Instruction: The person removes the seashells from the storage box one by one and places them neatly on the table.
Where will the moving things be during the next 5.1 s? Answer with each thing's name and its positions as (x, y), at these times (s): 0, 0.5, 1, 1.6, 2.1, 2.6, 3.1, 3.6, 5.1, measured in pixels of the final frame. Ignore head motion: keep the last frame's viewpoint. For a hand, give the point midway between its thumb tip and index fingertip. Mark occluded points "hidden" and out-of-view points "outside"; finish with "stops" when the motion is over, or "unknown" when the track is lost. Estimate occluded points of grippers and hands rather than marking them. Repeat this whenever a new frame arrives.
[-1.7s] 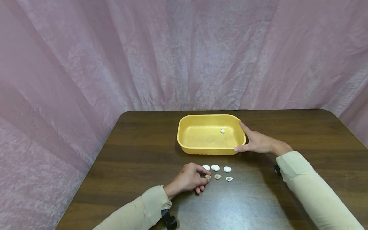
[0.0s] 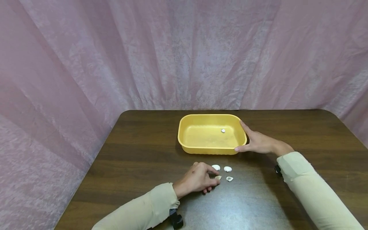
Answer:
left hand: (218, 179) (217, 179) (207, 178) (211, 172) (218, 137) (222, 128) (222, 129) (221, 129) (221, 135)

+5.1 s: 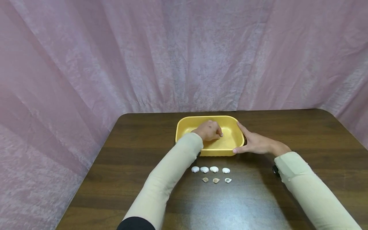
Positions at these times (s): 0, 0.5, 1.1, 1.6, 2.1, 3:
small white seashell: (222, 135) (222, 135) (216, 129) (211, 129) (205, 136) (201, 170)
left hand: (219, 137) (219, 136) (214, 130) (210, 130) (206, 139) (200, 172)

